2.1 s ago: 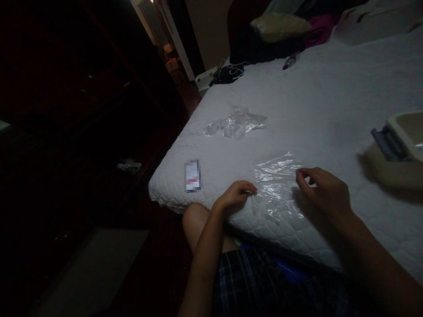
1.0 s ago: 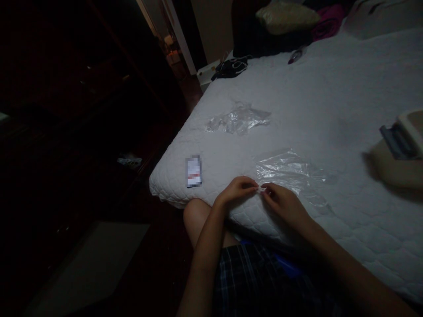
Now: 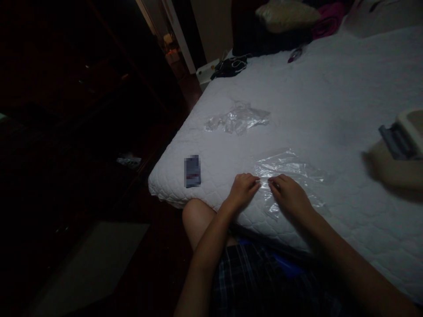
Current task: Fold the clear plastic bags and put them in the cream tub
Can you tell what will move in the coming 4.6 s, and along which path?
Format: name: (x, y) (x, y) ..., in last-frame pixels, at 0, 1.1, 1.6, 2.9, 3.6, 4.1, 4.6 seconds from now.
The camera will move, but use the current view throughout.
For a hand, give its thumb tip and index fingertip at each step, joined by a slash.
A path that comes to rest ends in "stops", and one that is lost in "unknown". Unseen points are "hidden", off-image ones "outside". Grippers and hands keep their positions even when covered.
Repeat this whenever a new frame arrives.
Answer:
left hand: (262, 185)/(261, 181) (232, 170)/(232, 171) (207, 168)/(197, 166) (263, 196)/(264, 191) (267, 200)/(269, 196) (269, 200)/(269, 196) (273, 203)/(270, 198)
right hand: (271, 184)/(268, 184) (290, 177)/(287, 172) (291, 178)/(290, 171) (306, 181)/(304, 177) (284, 206)/(274, 201) (286, 207)/(274, 200) (282, 204)/(276, 198)

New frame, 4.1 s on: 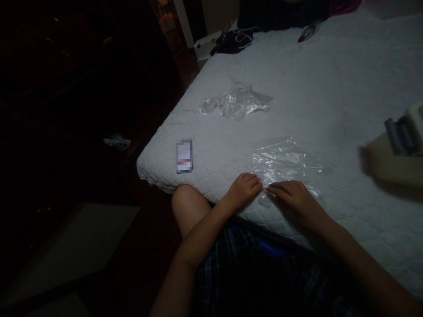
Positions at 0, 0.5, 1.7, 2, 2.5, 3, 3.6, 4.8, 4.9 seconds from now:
left hand: (261, 190)/(262, 186) (265, 193)/(262, 188) (264, 190)/(265, 183) (264, 191)/(263, 185) (263, 190)/(266, 181) (272, 197)/(276, 192) (273, 199)/(278, 193) stops
right hand: (277, 197)/(266, 190) (274, 194)/(269, 188) (270, 174)/(270, 170) (270, 171)/(268, 169) (276, 171)/(273, 168) (291, 187)/(287, 182) (301, 201)/(292, 196) (296, 183)/(291, 172) (294, 181)/(290, 169)

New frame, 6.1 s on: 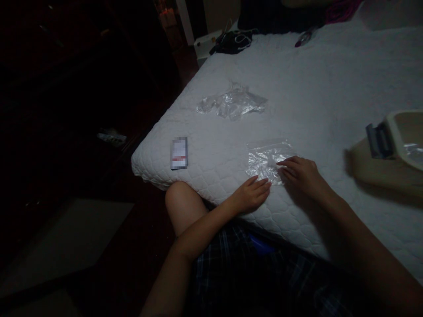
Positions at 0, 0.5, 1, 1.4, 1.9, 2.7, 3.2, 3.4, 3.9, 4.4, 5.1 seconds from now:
left hand: (263, 196)/(269, 193) (263, 196)/(269, 193) (263, 197)/(269, 193) (282, 200)/(284, 189) (278, 205)/(283, 193) stops
right hand: (280, 169)/(275, 166) (274, 171)/(268, 171) (297, 173)/(290, 168) (311, 188)/(305, 183) (306, 193)/(299, 189) (285, 170)/(281, 168) (294, 172)/(289, 169) (298, 181)/(295, 176) (301, 192)/(294, 186) (292, 178)/(292, 175) (283, 177)/(284, 173)

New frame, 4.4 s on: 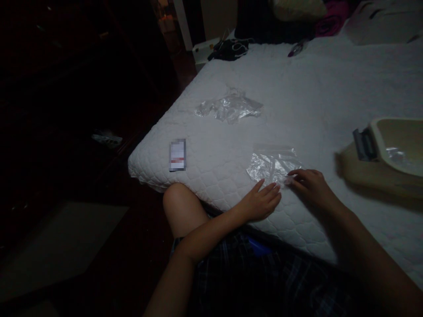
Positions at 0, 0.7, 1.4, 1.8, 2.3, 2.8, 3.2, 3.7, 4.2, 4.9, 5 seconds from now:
left hand: (274, 206)/(279, 196) (275, 206)/(280, 196) (274, 206)/(279, 196) (274, 206)/(278, 195) (273, 207)/(278, 196) (274, 206)/(278, 195) (273, 206)/(278, 195) (273, 205)/(279, 198) (319, 195)/(316, 193) (320, 171)/(320, 170) (311, 166)/(313, 160)
right hand: (287, 179)/(287, 177) (279, 178)/(280, 174) (280, 178)/(276, 172) (279, 178)/(276, 171) (277, 178)/(277, 174) (281, 174)/(277, 172) (284, 174)/(280, 172) (305, 168)/(302, 167) (333, 166)/(328, 166) (333, 167)/(326, 166) (326, 170)/(320, 167)

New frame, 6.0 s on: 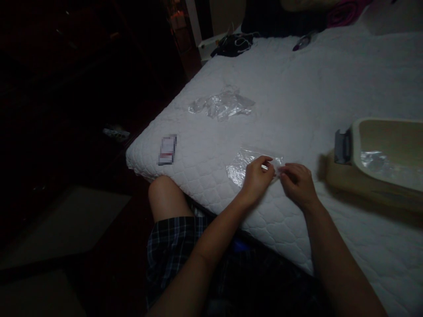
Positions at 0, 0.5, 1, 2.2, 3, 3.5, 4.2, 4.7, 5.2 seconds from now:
clear plastic bag: (252, 164) (253, 165) (257, 167) (255, 171) (255, 173) (254, 176) stops
left hand: (272, 166)/(274, 161) (266, 168)/(269, 162) (261, 173)/(264, 173) (230, 151)/(232, 158) (239, 159)/(240, 157) (236, 161)/(240, 158) (236, 161)/(240, 159) (237, 165)/(240, 160) (235, 164)/(237, 158)
right hand: (282, 174)/(279, 171) (280, 173)/(281, 172) (284, 172)/(283, 168) (285, 163)/(283, 170) (279, 166)/(279, 163) (282, 169)/(278, 165) (281, 172)/(275, 168) (280, 172)/(273, 172) (283, 164)/(281, 177)

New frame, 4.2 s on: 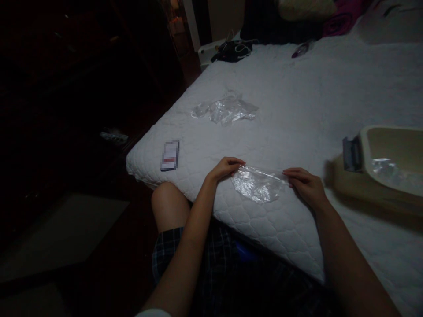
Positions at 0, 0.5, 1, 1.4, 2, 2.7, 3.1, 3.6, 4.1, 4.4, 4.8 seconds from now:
left hand: (243, 166)/(245, 165) (244, 171)/(246, 165) (241, 170)/(243, 163) (242, 167)/(242, 162) (244, 170)/(243, 166) (244, 172)/(245, 164) (244, 173)/(245, 164) (243, 175)/(243, 172) (240, 174)/(247, 172) (238, 176)/(245, 173) (237, 180)/(243, 179)
right hand: (288, 178)/(282, 174) (287, 179)/(280, 179) (291, 171)/(288, 183) (275, 179)/(278, 182) (280, 174)/(282, 175) (281, 174)/(280, 174) (276, 180)/(278, 175) (277, 181)/(279, 179) (279, 182)/(279, 179) (277, 185)/(277, 179) (281, 191)/(274, 184)

